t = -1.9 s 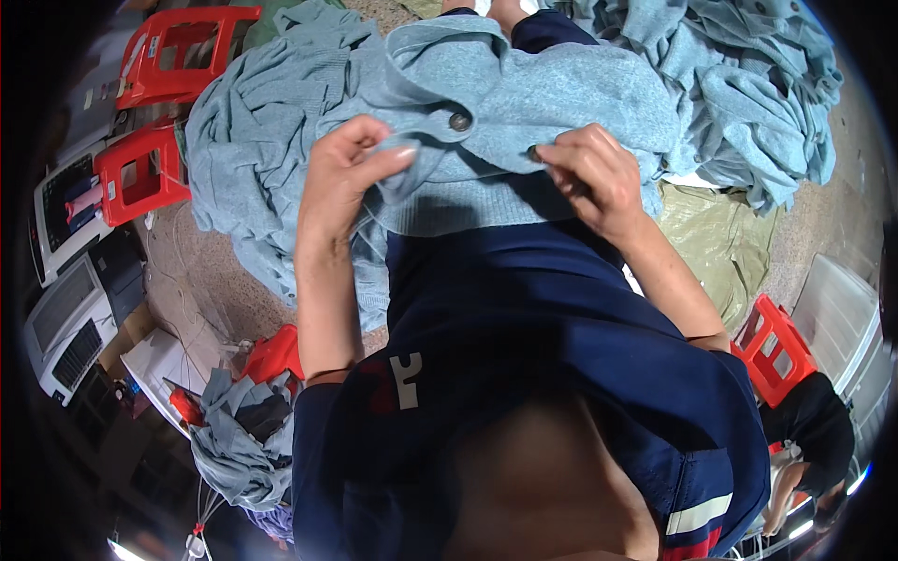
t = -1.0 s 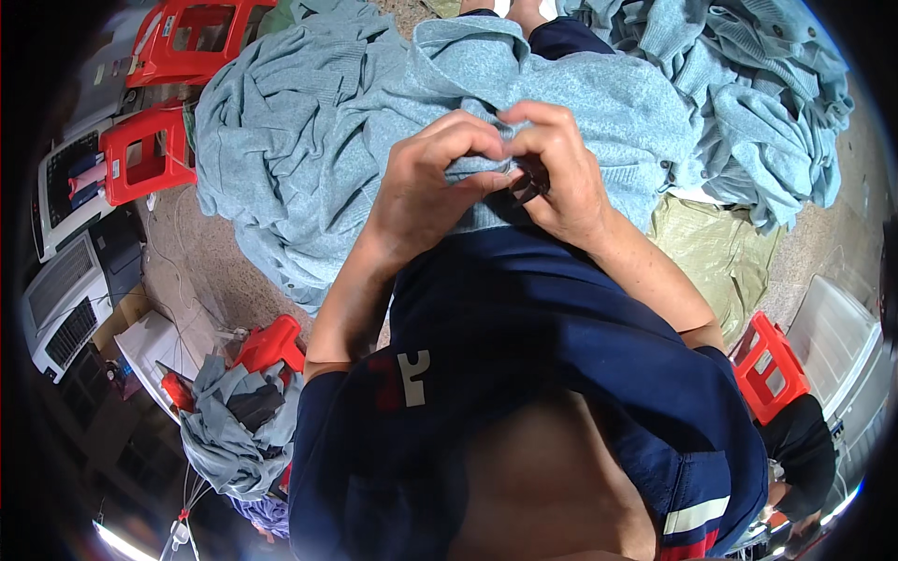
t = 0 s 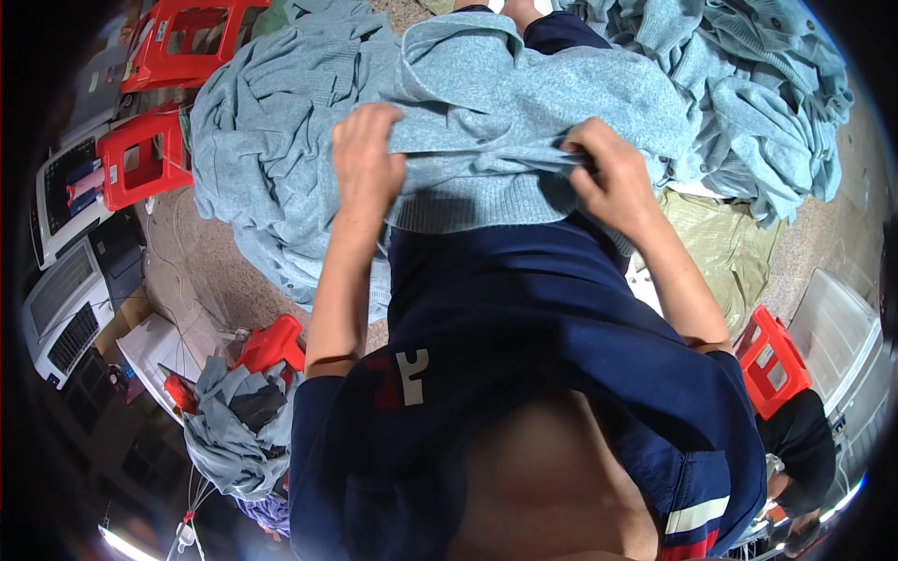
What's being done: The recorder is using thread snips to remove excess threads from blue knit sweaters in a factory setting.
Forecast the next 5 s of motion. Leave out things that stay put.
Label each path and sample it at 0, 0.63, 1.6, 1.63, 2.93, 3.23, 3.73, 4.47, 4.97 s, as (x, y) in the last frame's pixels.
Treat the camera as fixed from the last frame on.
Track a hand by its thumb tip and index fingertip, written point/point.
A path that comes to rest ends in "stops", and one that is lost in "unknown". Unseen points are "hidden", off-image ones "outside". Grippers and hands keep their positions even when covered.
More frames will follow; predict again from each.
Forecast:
light blue knit cardigan: (512, 126) (498, 122) (526, 99) (528, 96) (532, 93) (533, 88) (516, 111) (514, 113) (528, 97)
black thread snips: (585, 163) (573, 169) (630, 173) (628, 175) (559, 190) (552, 161) (578, 141) (601, 167) (595, 219)
left hand: (390, 135)/(400, 112) (380, 90)/(387, 92) (428, 109)/(441, 103) (470, 118)/(483, 113) (515, 168)/(510, 134) (500, 177)/(498, 150) (444, 126)/(440, 114) (361, 128)/(372, 121) (495, 117)/(500, 101)
right hand: (581, 167)/(575, 146) (562, 168)/(570, 143) (602, 159)/(585, 142) (595, 169)/(576, 153) (544, 177)/(537, 156) (517, 165)/(528, 146) (587, 149)/(583, 131) (582, 160)/(587, 151) (575, 161)/(580, 152)

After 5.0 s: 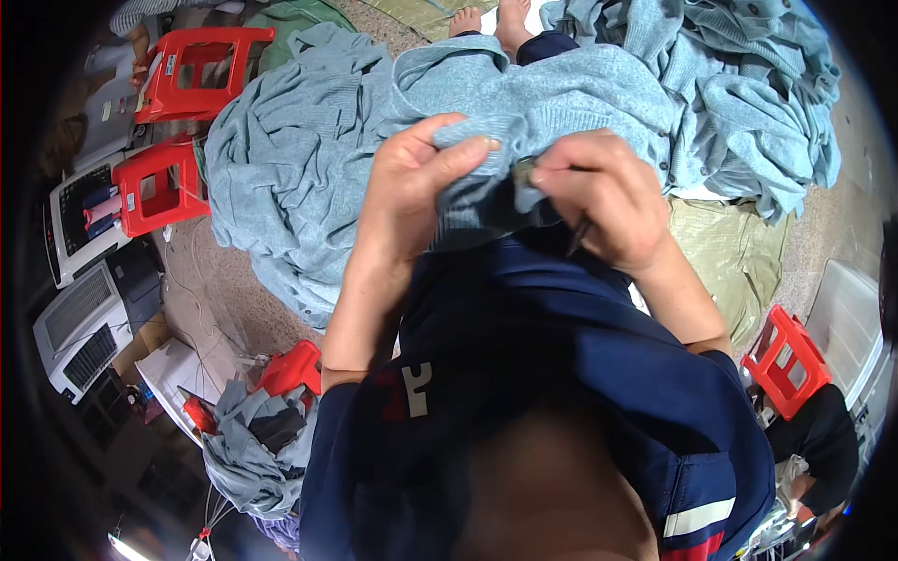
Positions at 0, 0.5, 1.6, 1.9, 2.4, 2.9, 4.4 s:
light blue knit cardigan: (516, 119) (496, 107) outside hidden outside hidden hidden
light blue knit cardigan: hidden hidden hidden hidden (273, 212) (356, 232) (512, 193)
black thread snips: (579, 231) (543, 184) hidden hidden hidden hidden hidden
left hand: (479, 144)/(484, 128) (508, 195)/(490, 164) (394, 130)/(390, 127) (389, 142)/(383, 136) (300, 227)/(281, 233) (408, 249)/(391, 242) (376, 337)/(384, 306)
right hand: (557, 178)/(559, 168) (507, 182)/(509, 152) unknown

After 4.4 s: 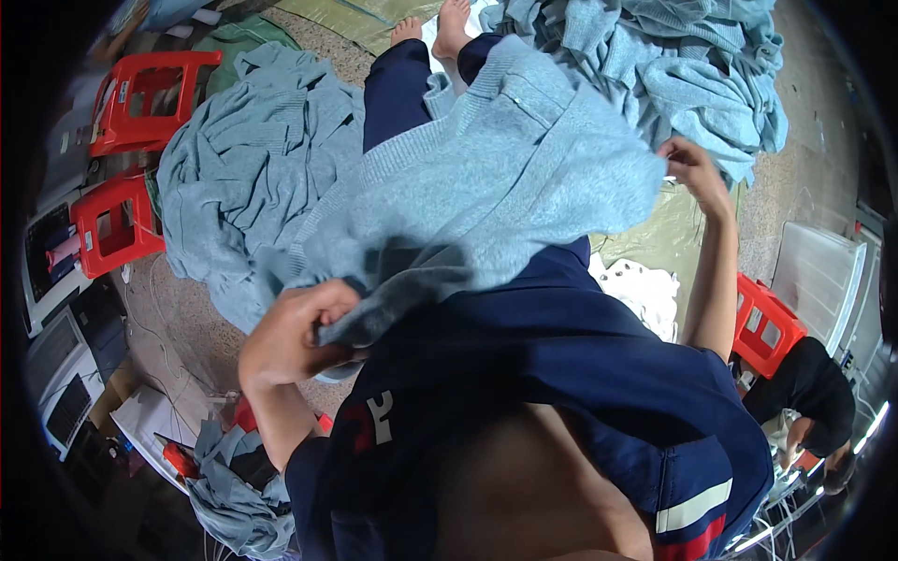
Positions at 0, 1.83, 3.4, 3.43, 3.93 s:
light blue knit cardigan: (463, 189) (411, 91) (476, 130) (474, 130) (452, 162)
black thread snips: hidden hidden (547, 149) (524, 156) hidden
right hand: (663, 165)/(660, 158) (700, 74)/(670, 51) (549, 156)/(553, 132) (535, 158)/(536, 131) (695, 127)/(692, 118)

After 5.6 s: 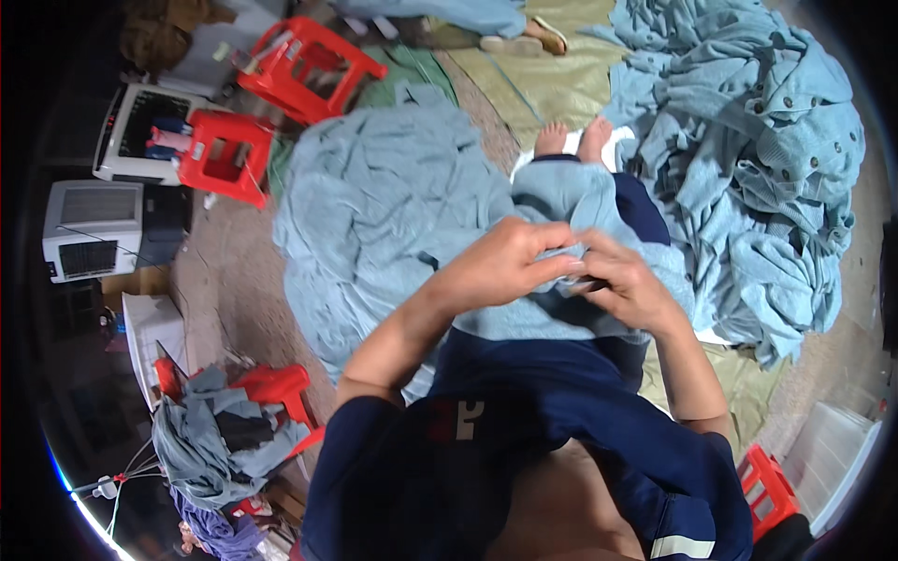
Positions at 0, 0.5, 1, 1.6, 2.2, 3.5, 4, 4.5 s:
light blue knit cardigan: (547, 231) (539, 258) (539, 271) (542, 267) (555, 261) (564, 258) (567, 244) (564, 238)
black thread snips: (589, 285) (631, 289) (637, 299) (639, 284) (643, 268) (592, 337) (573, 323) (586, 281)
left hand: (566, 262)/(561, 250) (374, 243)/(385, 223) (442, 289)/(457, 260) (486, 283)/(484, 274) (514, 293)/(507, 277) (505, 257)/(508, 246) (553, 289)/(553, 277) (554, 281)/(545, 266)
right hand: (586, 290)/(583, 276) (623, 291)/(619, 277) (633, 298)/(630, 282) (630, 287)/(630, 275) (624, 273)/(628, 270) (596, 301)/(594, 290) (565, 300)/(561, 290) (566, 280)/(573, 268)

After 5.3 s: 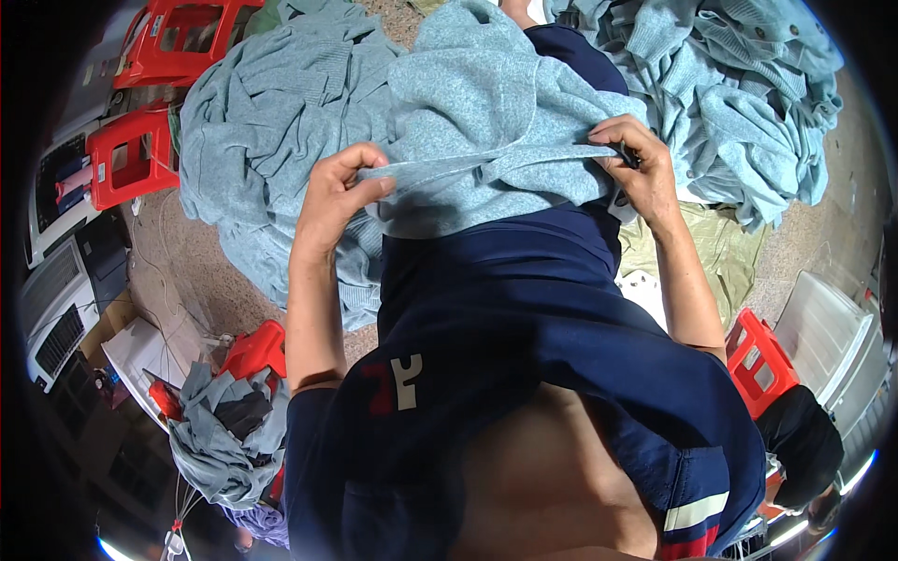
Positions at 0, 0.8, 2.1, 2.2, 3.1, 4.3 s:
light blue knit cardigan: (491, 126) (492, 97) (494, 123) (494, 124) (507, 105) (511, 104)
black thread snips: (629, 156) (521, 163) (624, 181) (621, 187) (608, 153) (591, 157)
left hand: (393, 183)/(385, 178) (486, 175)/(482, 137) (400, 184)/(397, 172) (401, 191)/(402, 178) (533, 182)/(510, 142) (533, 181)/(518, 145)
right hand: (602, 164)/(594, 142) (489, 167)/(492, 139) (595, 160)/(595, 152) (594, 157)/(597, 154) (572, 149)/(551, 133) (560, 181)/(562, 142)

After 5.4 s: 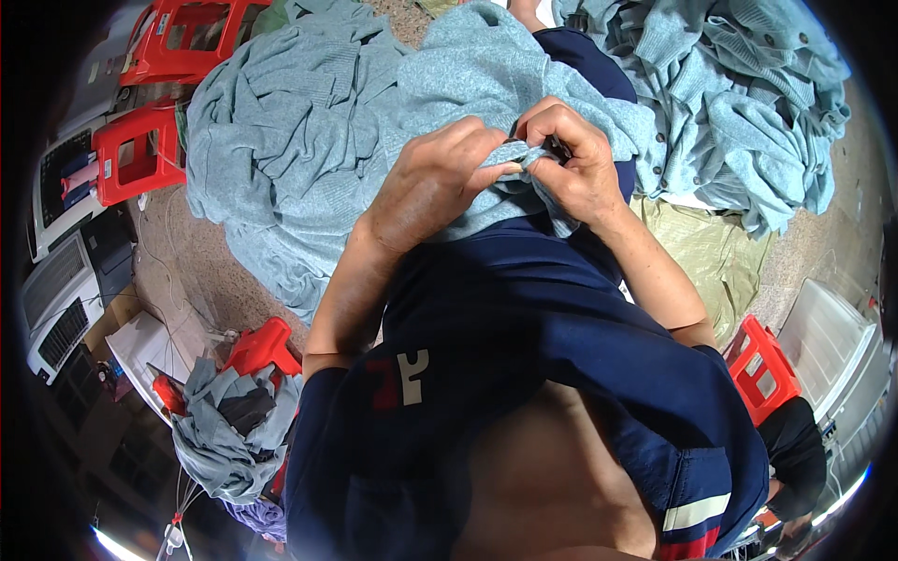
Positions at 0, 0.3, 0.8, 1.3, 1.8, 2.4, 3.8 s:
light blue knit cardigan: (502, 101) (499, 97) (500, 97) (492, 124) (505, 130) (520, 128) (520, 97)
black thread snips: (556, 149) (556, 154) (555, 165) (622, 146) (600, 193) (618, 257) (568, 213)
left hand: (509, 172)/(499, 141) (506, 163)/(499, 139) (500, 160)/(492, 149) (387, 148)/(387, 144) (353, 135)/(374, 126) (417, 126)/(435, 99) (545, 173)/(528, 123)
right hand: (531, 157)/(535, 144) (533, 158)/(537, 146) (531, 161)/(539, 150) (595, 154)/(605, 134) (574, 184)/(598, 177) (602, 183)/(603, 176) (545, 163)/(551, 155)

